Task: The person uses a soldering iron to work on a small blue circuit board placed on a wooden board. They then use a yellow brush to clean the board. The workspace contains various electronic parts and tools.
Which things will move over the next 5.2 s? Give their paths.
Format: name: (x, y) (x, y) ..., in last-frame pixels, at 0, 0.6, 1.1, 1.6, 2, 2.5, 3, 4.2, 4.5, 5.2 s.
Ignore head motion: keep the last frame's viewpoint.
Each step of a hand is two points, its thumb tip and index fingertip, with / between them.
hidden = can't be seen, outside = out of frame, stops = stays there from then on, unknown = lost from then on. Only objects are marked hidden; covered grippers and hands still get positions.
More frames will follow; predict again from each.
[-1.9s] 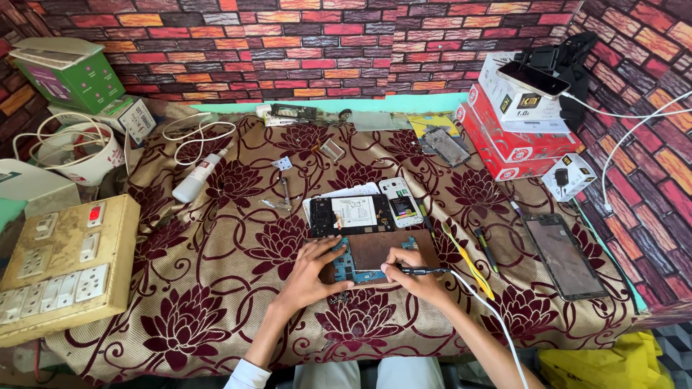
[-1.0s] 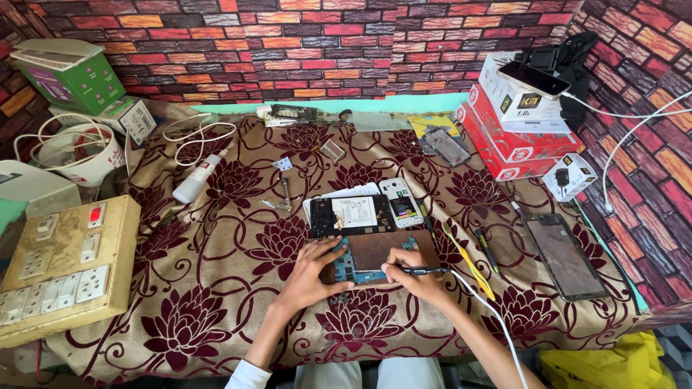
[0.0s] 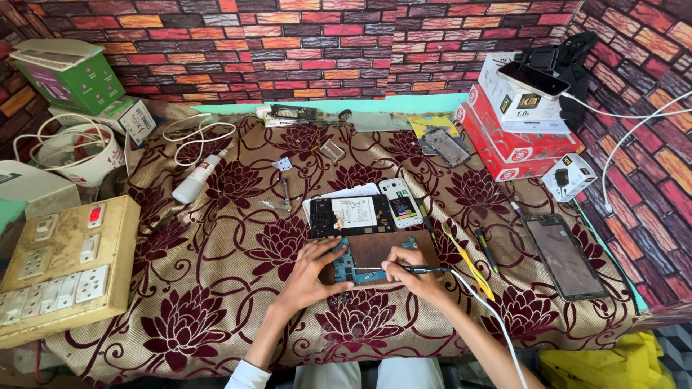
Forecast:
black soldering iron with white cord: (403, 269) (403, 272) (403, 268) (401, 271) (401, 272) (398, 276) (389, 300) (396, 283) (393, 288) (387, 305)
left hand: (351, 290)/(343, 248) (351, 290)/(343, 247) (351, 290)/(339, 241) (352, 290)/(337, 235) (350, 289)/(338, 239) (349, 289)/(338, 243) (350, 290)/(341, 248) stops
right hand: (385, 267)/(391, 274) (381, 269)/(388, 275) (382, 264)/(386, 270) (380, 266)/(385, 271) (379, 267)/(386, 272) (377, 270)/(383, 275) (371, 287)/(374, 287) (377, 272)/(383, 279) (376, 277)/(380, 282) (370, 288)/(372, 289)

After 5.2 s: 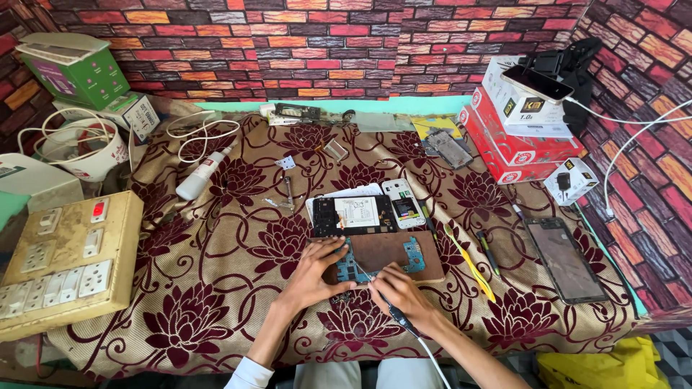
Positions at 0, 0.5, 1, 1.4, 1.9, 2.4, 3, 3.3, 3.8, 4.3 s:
black soldering iron with white cord: (390, 306) (399, 284) stops
right hand: (373, 288)/(375, 289) (379, 272)/(387, 280) (380, 274)/(389, 281) (379, 274)/(386, 281) (383, 271)/(388, 277) (385, 273)/(393, 282) (386, 274)/(393, 282) (387, 273)/(395, 282) (387, 272)/(394, 281) (381, 275)/(386, 281)

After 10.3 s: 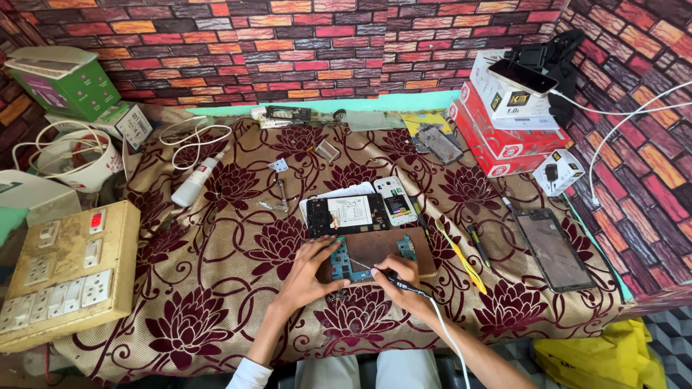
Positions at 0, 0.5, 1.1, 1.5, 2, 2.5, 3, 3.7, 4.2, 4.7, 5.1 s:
black soldering iron with white cord: (391, 280) (389, 281) (389, 282) (387, 280) (388, 282) (387, 282) (386, 283) (388, 283) (391, 283) (395, 265) (393, 251)
right hand: (374, 270)/(378, 274) (374, 273)/(377, 278) (373, 274)/(378, 277) (372, 273)/(376, 276) (372, 274)/(376, 276) (371, 272)/(376, 275) (370, 274)/(376, 276) (373, 274)/(380, 278) (374, 274)/(380, 278) (374, 261)/(381, 269) (373, 249)/(380, 261)

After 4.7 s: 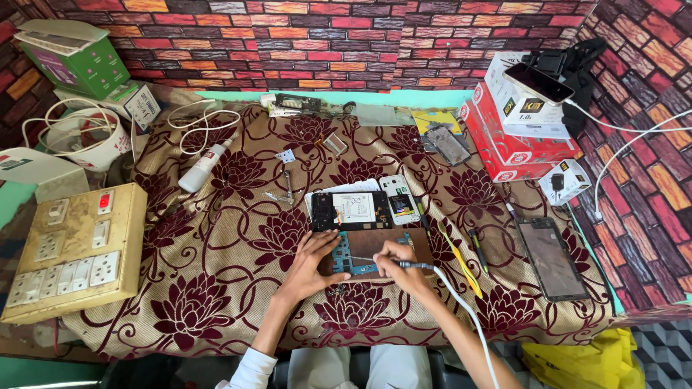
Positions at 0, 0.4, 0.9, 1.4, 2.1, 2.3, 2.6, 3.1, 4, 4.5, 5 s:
black soldering iron with white cord: (396, 263) (395, 249) (390, 282) stops
right hand: (376, 258)/(382, 265) (375, 246)/(381, 258) (371, 273)/(377, 277) (381, 269)/(384, 274) (381, 273)/(385, 277) (381, 271)/(384, 275) (377, 278)/(380, 279) stops

